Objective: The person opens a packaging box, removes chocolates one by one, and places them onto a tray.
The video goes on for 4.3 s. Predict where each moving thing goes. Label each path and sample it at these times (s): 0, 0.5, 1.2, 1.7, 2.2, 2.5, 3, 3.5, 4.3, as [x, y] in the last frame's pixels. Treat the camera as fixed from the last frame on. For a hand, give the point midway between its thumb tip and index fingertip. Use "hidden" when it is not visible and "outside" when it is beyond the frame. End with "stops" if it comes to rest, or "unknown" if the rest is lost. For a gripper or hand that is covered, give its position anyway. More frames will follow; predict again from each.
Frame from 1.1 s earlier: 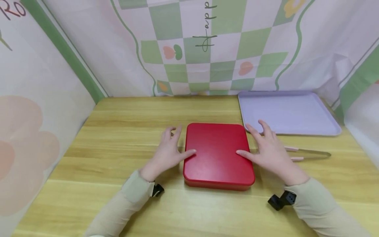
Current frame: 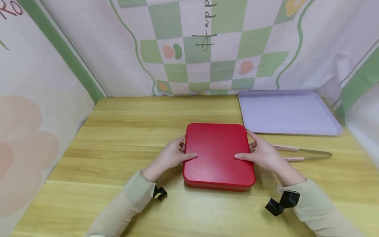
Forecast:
red square tin lid: [218, 153] [218, 153] [217, 153] [217, 152] [217, 150] [217, 151] [219, 148] [220, 142] [224, 124]
left hand: [201, 143] [200, 144] [198, 144] [197, 143] [196, 144] [194, 143] [194, 138] [193, 131] [193, 124]
right hand: [247, 141] [251, 144] [251, 143] [249, 142] [249, 141] [251, 140] [254, 136] [259, 131] [259, 129]

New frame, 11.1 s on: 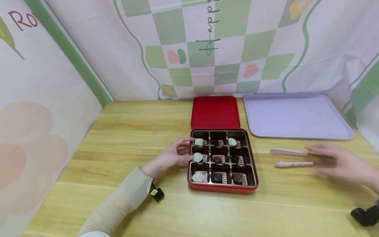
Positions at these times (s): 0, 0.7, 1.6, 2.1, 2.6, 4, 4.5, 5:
pink-tipped metal tongs: [305, 159] [306, 160] [298, 151] [289, 143] [285, 140] [263, 134] [258, 134] [252, 137]
right hand: [316, 160] [325, 160] [310, 153] [297, 142] [291, 139] [270, 133] [264, 133] [257, 135]

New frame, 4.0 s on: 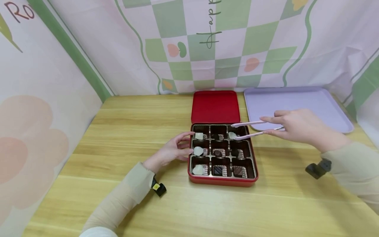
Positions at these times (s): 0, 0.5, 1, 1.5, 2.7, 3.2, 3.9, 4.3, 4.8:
pink-tipped metal tongs: [265, 127] [259, 127] [252, 130] [251, 130] [260, 127] [271, 116] [282, 109] [281, 108] [278, 110]
white heart-shaped chocolate: [232, 135] [232, 135] [232, 135] [234, 135] [233, 129] [244, 113] [258, 105] [258, 105] [256, 108]
right hand: [270, 128] [265, 127] [257, 129] [256, 129] [268, 128] [280, 117] [292, 109] [290, 110] [286, 110]

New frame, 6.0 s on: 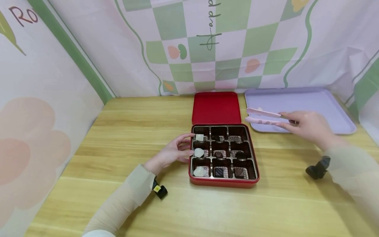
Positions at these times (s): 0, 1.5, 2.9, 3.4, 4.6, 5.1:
pink-tipped metal tongs: [277, 119] [269, 140] [259, 141] [255, 143] [262, 140] [256, 141]
right hand: [286, 121] [279, 140] [266, 142] [264, 144] [270, 141] [263, 143]

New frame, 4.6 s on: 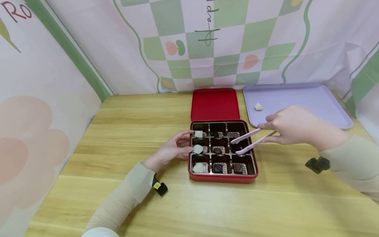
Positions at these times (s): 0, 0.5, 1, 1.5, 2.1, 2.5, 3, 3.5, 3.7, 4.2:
pink-tipped metal tongs: [261, 136] [255, 137] [261, 135] [263, 131] [268, 129] [274, 125] [287, 115] [296, 107] [295, 107] [293, 109]
round dark chocolate: [237, 149] [235, 148] [234, 144] [234, 137] [237, 132] [243, 126] [257, 112] [268, 102] [269, 103] [268, 107]
right hand: [269, 137] [262, 139] [268, 137] [273, 132] [279, 130] [286, 126] [301, 118] [306, 109] [306, 109] [303, 110]

